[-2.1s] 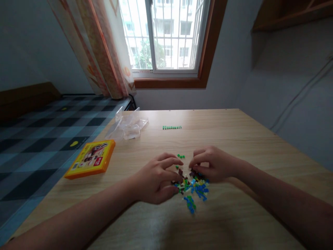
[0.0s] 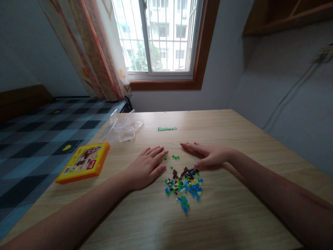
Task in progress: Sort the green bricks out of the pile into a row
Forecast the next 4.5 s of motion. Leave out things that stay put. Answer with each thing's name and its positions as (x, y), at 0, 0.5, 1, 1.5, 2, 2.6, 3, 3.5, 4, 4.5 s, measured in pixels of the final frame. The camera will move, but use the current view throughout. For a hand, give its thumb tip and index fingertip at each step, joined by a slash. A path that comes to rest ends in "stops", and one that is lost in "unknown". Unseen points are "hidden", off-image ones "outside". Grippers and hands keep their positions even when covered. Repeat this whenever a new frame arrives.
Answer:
small green brick: (178, 158) (178, 158) (177, 157) (177, 140) (177, 129) stops
left hand: (165, 167)/(169, 153) (164, 167)/(165, 151) (163, 164)/(167, 151) (162, 154)/(165, 146) (165, 142)/(167, 139) (165, 144)/(167, 140) stops
right hand: (195, 167)/(182, 145) (191, 162)/(180, 150) (185, 161)/(178, 160) (186, 138)/(183, 141) (180, 129)/(177, 130) stops

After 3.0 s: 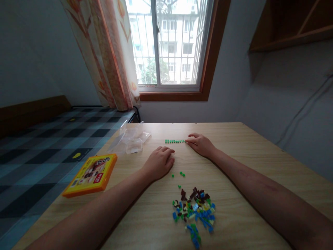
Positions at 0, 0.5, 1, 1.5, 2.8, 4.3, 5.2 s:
small green brick: (184, 175) (184, 175) (184, 175) (184, 175) (195, 147) (188, 142) (187, 142)
right hand: (188, 143)/(185, 142) (188, 142)/(185, 140) (187, 143)/(184, 142) (188, 143)/(185, 142) (195, 147)/(198, 147) (191, 143)/(188, 143) (191, 142)/(188, 142)

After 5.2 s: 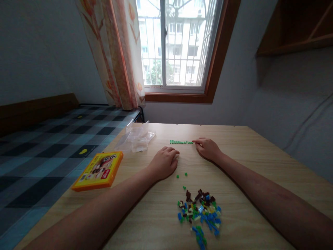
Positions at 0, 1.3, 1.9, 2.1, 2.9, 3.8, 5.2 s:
small green brick: (186, 174) (194, 142) stops
small green brick: (177, 176) (177, 176) (177, 176) (177, 176) (177, 176) (179, 175) (196, 143)
right hand: (196, 144)/(192, 143) (196, 144)/(194, 144) (197, 144)/(195, 144) (197, 144)/(194, 144) (198, 144)/(194, 144) (182, 177)/(179, 175) (197, 143)/(196, 143)

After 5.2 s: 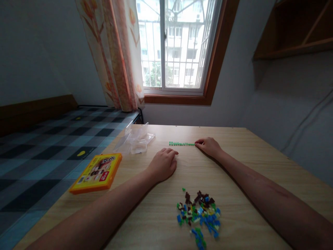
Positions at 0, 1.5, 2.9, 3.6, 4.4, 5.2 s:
small green brick: hidden hidden (180, 207) (203, 160) (198, 144) (198, 145)
left hand: (174, 161)/(179, 156) (179, 208)/(179, 199) (163, 172)/(167, 171) (160, 166)/(164, 165) stops
right hand: (196, 145)/(195, 144) (201, 159)/(197, 152) (190, 199)/(180, 196) (204, 159)/(200, 159) (201, 144)/(197, 142) (200, 145)/(197, 145)

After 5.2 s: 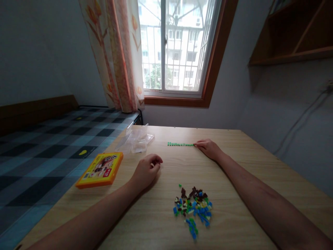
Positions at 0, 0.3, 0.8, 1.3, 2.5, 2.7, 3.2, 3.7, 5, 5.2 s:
left hand: (158, 164)/(162, 164) (158, 165)/(162, 166) (174, 189)/(178, 192) (173, 211)/(175, 215) (182, 217)/(182, 217) (186, 231)/(189, 228) (184, 230)/(188, 227) (188, 243)/(196, 233) (187, 246)/(188, 238) (186, 240)/(187, 232)
right hand: (197, 146)/(194, 145) (198, 146)/(194, 144) (200, 147)/(198, 141) (201, 159)/(200, 148) (200, 182)/(197, 183) (202, 212)/(199, 215) (204, 223)/(207, 230) (202, 220)/(203, 227) (199, 225)/(198, 228) (201, 229)/(197, 228)

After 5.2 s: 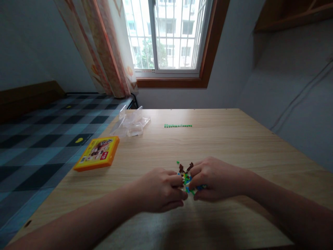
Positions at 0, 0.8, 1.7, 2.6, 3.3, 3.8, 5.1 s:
left hand: (183, 206)/(183, 199) (183, 196)/(184, 188) (180, 187)/(185, 182) (178, 185)/(187, 170) (178, 192)/(187, 171) (178, 184)/(185, 167) (176, 173)/(181, 164)
right hand: (196, 196)/(193, 196) (196, 196)/(197, 195) (194, 196)/(193, 195) (192, 153)/(188, 148) (203, 169)/(204, 162) (205, 170)/(206, 163) (194, 168)/(203, 164)

